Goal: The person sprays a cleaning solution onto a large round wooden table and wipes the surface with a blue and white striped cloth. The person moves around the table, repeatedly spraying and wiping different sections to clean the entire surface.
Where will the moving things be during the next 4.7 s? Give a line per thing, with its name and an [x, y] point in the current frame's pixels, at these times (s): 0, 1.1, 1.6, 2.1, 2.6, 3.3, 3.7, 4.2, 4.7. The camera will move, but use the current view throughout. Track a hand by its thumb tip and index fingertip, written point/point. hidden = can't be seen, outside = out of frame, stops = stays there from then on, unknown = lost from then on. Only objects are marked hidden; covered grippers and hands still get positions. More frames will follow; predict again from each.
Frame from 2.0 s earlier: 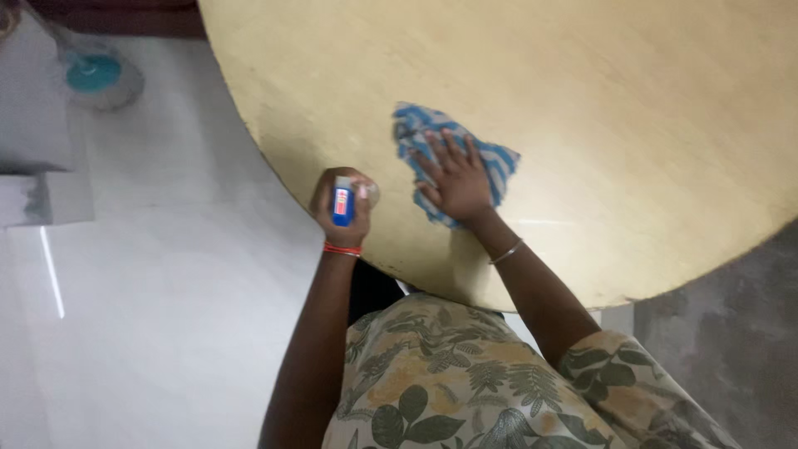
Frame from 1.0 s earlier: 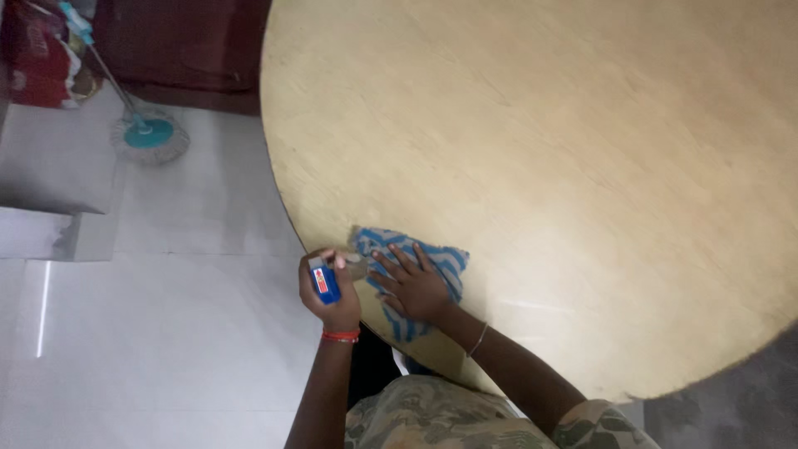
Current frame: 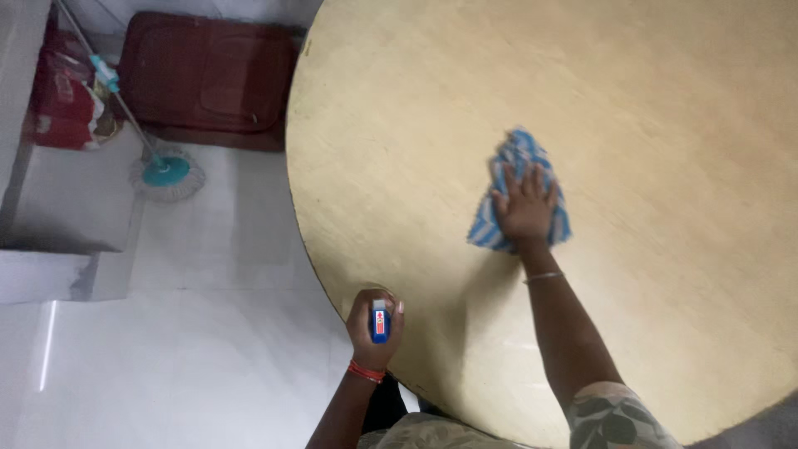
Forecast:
blue and white striped cloth: [520, 200] [591, 327] [499, 271] [450, 267] [547, 267] [598, 293] [583, 296] [597, 259] [624, 363]
clear spray bottle with blue nozzle: [380, 318] [468, 304] [465, 302] [356, 330] [411, 324] [451, 317] [459, 310] [458, 314] [459, 323]
left hand: [398, 301]/[387, 299] [487, 295]/[476, 294] [483, 294]/[475, 290] [458, 249]/[423, 248] [455, 274]/[433, 251] [443, 322]/[443, 299] [469, 302]/[451, 294] [472, 302]/[462, 295] [477, 311]/[466, 305]
right hand: [495, 192]/[508, 162] [560, 306]/[589, 285] [470, 289]/[466, 249] [418, 323]/[411, 279] [467, 352]/[457, 295] [565, 290]/[589, 261] [548, 303]/[566, 268] [554, 261]/[586, 227] [579, 360]/[609, 335]

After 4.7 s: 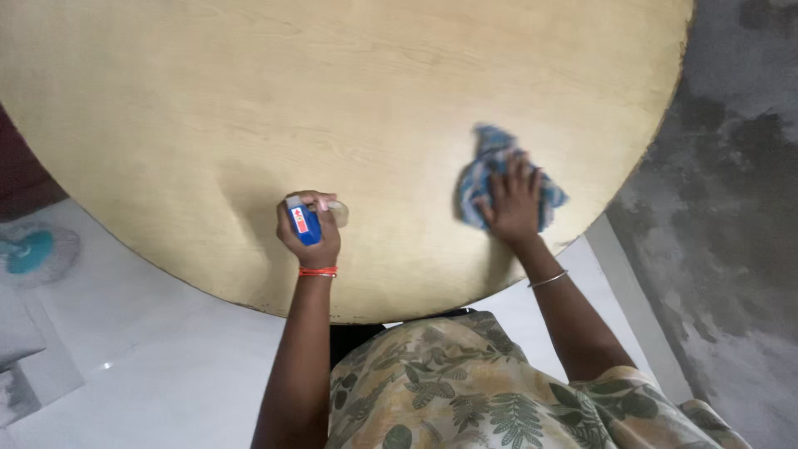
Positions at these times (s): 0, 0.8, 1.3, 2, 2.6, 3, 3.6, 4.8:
blue and white striped cloth: [504, 182] [440, 104] [504, 212] [372, 172] [295, 68] [495, 108] [402, 228] [370, 172]
clear spray bottle with blue nozzle: [312, 217] [317, 213] [319, 222] [248, 233] [263, 243] [248, 250] [279, 239] [458, 191]
left hand: [322, 197]/[311, 198] [328, 194]/[322, 196] [331, 207]/[323, 204] [263, 210]/[241, 214] [273, 216]/[263, 216] [252, 224]/[245, 224] [286, 211]/[276, 213] [413, 182]/[377, 150]
right hand: [468, 201]/[484, 166] [410, 122]/[416, 81] [467, 217]/[494, 182] [339, 197]/[337, 149] [270, 83]/[259, 44] [466, 99]/[487, 67] [380, 247]/[367, 212] [452, 184]/[450, 163]

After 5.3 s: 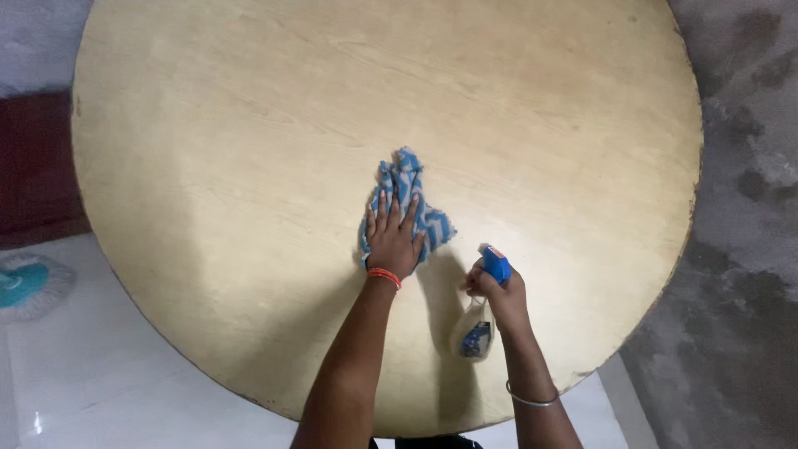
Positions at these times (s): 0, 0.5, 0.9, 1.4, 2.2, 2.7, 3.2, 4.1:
blue and white striped cloth: [403, 215] [419, 268] [428, 192] [398, 262] [430, 253] [404, 244] [339, 219] [274, 155]
clear spray bottle with blue nozzle: [483, 307] [497, 316] [476, 298] [499, 278] [507, 274] [507, 267] [500, 272] [498, 267]
left hand: [424, 234]/[414, 197] [447, 291]/[436, 251] [447, 218]/[440, 183] [420, 279]/[404, 245] [446, 280]/[441, 249] [423, 274]/[413, 239] [371, 231]/[338, 202] [309, 167]/[272, 141]
right hand: [482, 273]/[480, 252] [498, 277]/[489, 278] [479, 259]/[469, 262] [487, 267]/[488, 258] [502, 275]/[509, 266] [502, 268]/[510, 257] [498, 271]/[508, 262] [503, 265]/[517, 256]

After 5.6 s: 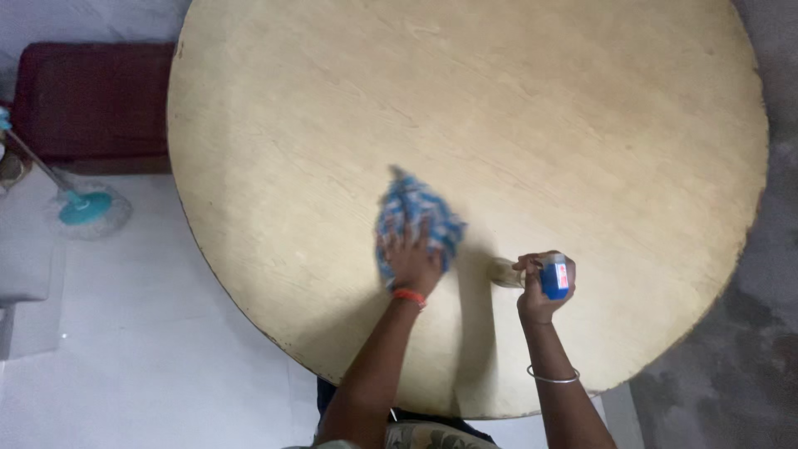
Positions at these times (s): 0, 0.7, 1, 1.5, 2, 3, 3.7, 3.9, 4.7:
blue and white striped cloth: [415, 229] [440, 221] [440, 215] [421, 180] [469, 292] [484, 284] [488, 212] [478, 292] [376, 154]
clear spray bottle with blue nozzle: [532, 274] [410, 309] [391, 298] stops
left hand: [441, 242]/[425, 210] [420, 314]/[408, 288] [413, 307]/[389, 265] [399, 295]/[382, 265] [406, 308]/[378, 262] [409, 309]/[377, 273] [414, 300]/[379, 253] [409, 307]/[374, 256] [386, 288]/[386, 275]
right hand: [531, 262]/[543, 257] [428, 327]/[433, 274] [409, 221]/[430, 190] [400, 194]/[404, 163] [433, 310]/[448, 274] [455, 298]/[467, 268] [456, 217]/[474, 187] [451, 306]/[461, 273] [349, 185]/[354, 145]

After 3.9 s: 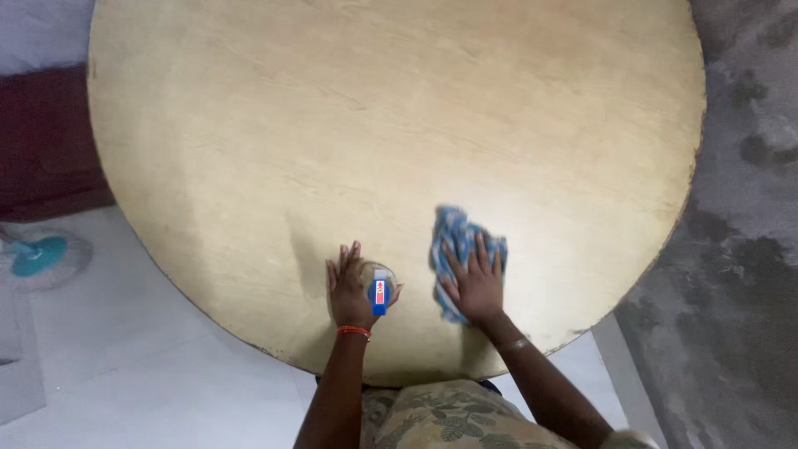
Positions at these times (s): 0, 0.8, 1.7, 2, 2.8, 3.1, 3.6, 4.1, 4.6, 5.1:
blue and white striped cloth: [465, 262] [341, 140] [588, 203] [546, 243] [409, 293] [498, 229] [514, 137] [456, 244] [455, 106] [457, 231]
clear spray bottle with blue nozzle: [379, 287] [379, 287] [379, 287] [379, 287] [332, 259] [395, 223] [383, 236] stops
left hand: [400, 288]/[357, 245] [374, 273]/[372, 260] [398, 283]/[362, 249] [399, 286]/[359, 250] [369, 258]/[329, 239] [414, 240]/[374, 207] [394, 263]/[378, 238] [409, 247]/[364, 210] [397, 239]/[369, 215] [402, 246]/[350, 207]
right hand: [441, 280]/[445, 245] [317, 177]/[315, 134] [567, 199]/[585, 180] [520, 236]/[545, 217] [394, 313]/[383, 286] [472, 239]/[482, 207] [490, 140]/[504, 110] [425, 255]/[444, 220] [427, 110]/[455, 81] [436, 249]/[441, 216]

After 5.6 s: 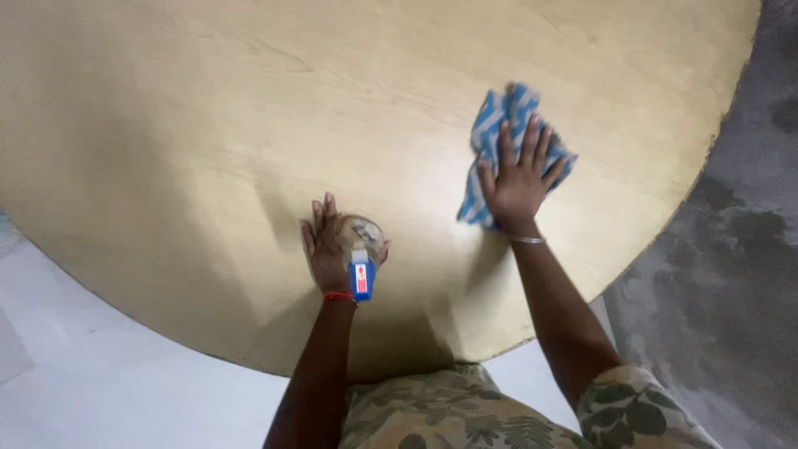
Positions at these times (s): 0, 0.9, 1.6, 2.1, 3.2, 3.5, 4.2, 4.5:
blue and white striped cloth: [514, 155] [499, 263] [569, 110] [490, 213] [553, 219] [620, 82] [293, 135] [277, 48]
left hand: [387, 245]/[337, 208] [380, 234]/[333, 196] [383, 230]/[331, 188] [387, 232]/[338, 191] [392, 221]/[345, 181] [398, 228]/[353, 188] [386, 227]/[369, 192] [372, 227]/[356, 194]
right hand: [480, 160]/[507, 123] [475, 275]/[484, 241] [529, 122]/[554, 84] [461, 235]/[471, 196] [518, 223]/[553, 197] [590, 72]/[629, 57] [296, 173]/[266, 152] [273, 75]/[248, 46]

